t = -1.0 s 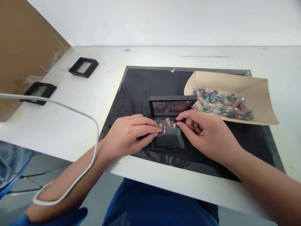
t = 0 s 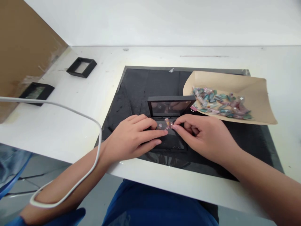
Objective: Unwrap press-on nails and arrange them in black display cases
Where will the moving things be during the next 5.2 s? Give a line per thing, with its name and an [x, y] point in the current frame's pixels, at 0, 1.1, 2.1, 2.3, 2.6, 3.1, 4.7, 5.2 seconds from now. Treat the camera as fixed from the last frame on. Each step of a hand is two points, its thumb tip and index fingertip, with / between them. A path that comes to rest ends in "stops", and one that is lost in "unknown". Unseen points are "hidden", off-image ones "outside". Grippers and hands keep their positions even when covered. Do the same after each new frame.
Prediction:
silver-pink glitter nail: [160, 126] [156, 129] [156, 121] [156, 120] [155, 122] [155, 118] stops
small pink decorated nail: [166, 129] [161, 123] [161, 120] [161, 120] [161, 120] [160, 120] [158, 119] [158, 117]
long orange-pink nail: [168, 123] [167, 122] [168, 119] [167, 119] [167, 118] [165, 120] [162, 119] [162, 119]
short pink nail with gem: [172, 126] [171, 125] [171, 123] [171, 121] [171, 121] [169, 121] [165, 122] [164, 120]
left hand: [158, 140]/[166, 131] [156, 135]/[160, 120] [157, 126]/[157, 117] [157, 125]/[158, 114] [158, 130]/[156, 118] [157, 131]/[158, 123] [153, 129]/[156, 122] [153, 127]/[157, 120]
right hand: [176, 127]/[176, 128] [177, 129]/[167, 118] [175, 125]/[169, 118] [175, 124]/[169, 115] [175, 123]/[170, 115] [174, 123]/[165, 117] [175, 127]/[169, 123] [200, 116]/[196, 116]

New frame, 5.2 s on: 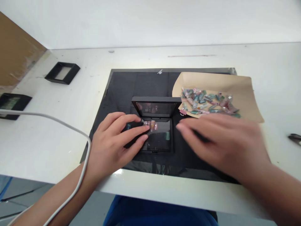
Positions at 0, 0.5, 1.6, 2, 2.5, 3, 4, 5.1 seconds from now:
long pointed pink nail: hidden hidden hidden [221, 110] [225, 95] [221, 118] [167, 137] [175, 140]
left hand: [143, 135]/[147, 127] [144, 141]/[148, 138] [142, 139]/[140, 139] [143, 140]/[142, 139] [143, 140]/[141, 139] [139, 140]/[141, 140] [145, 146]/[146, 147] [144, 143]/[143, 145]
right hand: [190, 122]/[186, 121] [236, 98]/[240, 96] [236, 100]/[223, 99] [228, 111]/[219, 111] [230, 98]/[228, 97] [221, 122]/[231, 114] [168, 142]/[168, 142] [180, 137]/[175, 140]

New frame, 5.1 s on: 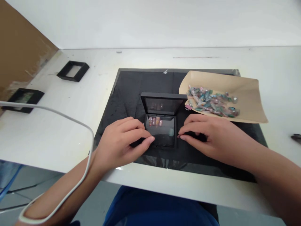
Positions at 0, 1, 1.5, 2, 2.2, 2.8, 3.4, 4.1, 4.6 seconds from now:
long pointed pink nail: [179, 136] [190, 140] [170, 158] [165, 153] [161, 151] [158, 162] [159, 156] [168, 123] [166, 126]
left hand: [150, 138]/[149, 139] [145, 134]/[146, 136] [160, 156]/[163, 133] [153, 157]/[160, 156] [147, 153]/[159, 154] [146, 164]/[161, 170] [153, 163]/[157, 167] [159, 162]/[156, 157] [160, 159]/[156, 155]
right hand: [184, 134]/[179, 136] [188, 130]/[187, 136] [168, 149]/[165, 159] [170, 148]/[163, 153] [166, 154]/[158, 150] [159, 177]/[153, 165] [158, 171]/[152, 152] [168, 129]/[165, 120] [167, 133]/[165, 115]

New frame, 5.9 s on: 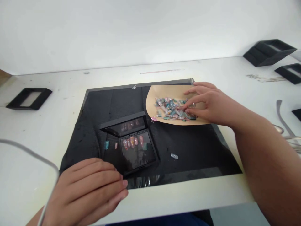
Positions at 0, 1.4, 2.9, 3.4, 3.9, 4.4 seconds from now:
left hand: [124, 184]/[125, 184] [118, 177]/[116, 181] [130, 162]/[131, 160] [129, 164]/[132, 160] stops
right hand: [187, 109]/[183, 110] [181, 126]/[186, 136] [203, 82]/[200, 79] [194, 99]/[189, 97] [184, 111]/[183, 111] [188, 103]/[190, 103]

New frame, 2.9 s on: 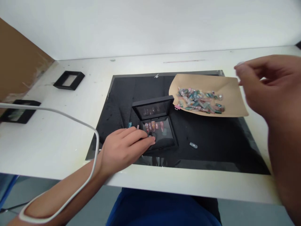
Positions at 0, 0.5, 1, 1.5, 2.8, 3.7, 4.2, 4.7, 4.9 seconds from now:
translucent mauve nail: hidden hidden hidden hidden hidden hidden [211, 103] [217, 92] [220, 93]
right hand: [242, 69]/[236, 67] [222, 90]/[216, 89] [208, 103]/[206, 103] [222, 89]/[223, 91] [216, 109]/[212, 109] [202, 102]/[196, 103] [212, 101]/[214, 102] [217, 94]/[222, 97] [219, 96]/[224, 100]

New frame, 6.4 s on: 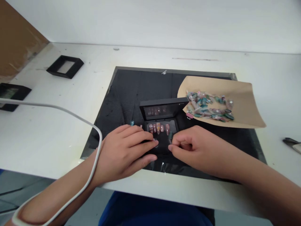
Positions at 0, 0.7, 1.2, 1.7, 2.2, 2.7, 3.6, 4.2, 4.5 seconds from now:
translucent mauve nail: [170, 145] [175, 143] [174, 148] [172, 140] [170, 144] [165, 149] [174, 143] [175, 151] [177, 151]
shiny pink nail: hidden hidden [152, 145] [153, 144] [153, 145] [160, 145] [164, 152] hidden hidden
left hand: [154, 154]/[159, 143] [151, 152]/[155, 146] [151, 153]/[154, 148] [152, 154]/[155, 148] [151, 155]/[153, 149] [153, 155]/[152, 150] [156, 156]/[164, 149] [159, 159]/[168, 153] [164, 162]/[165, 158]
right hand: [170, 147]/[191, 152] [175, 149]/[195, 158] [176, 155]/[199, 164] [184, 145]/[210, 153] [175, 146]/[185, 150] [172, 152]/[171, 155] [183, 143]/[178, 147] [181, 153]/[171, 150] [178, 153]/[170, 148]

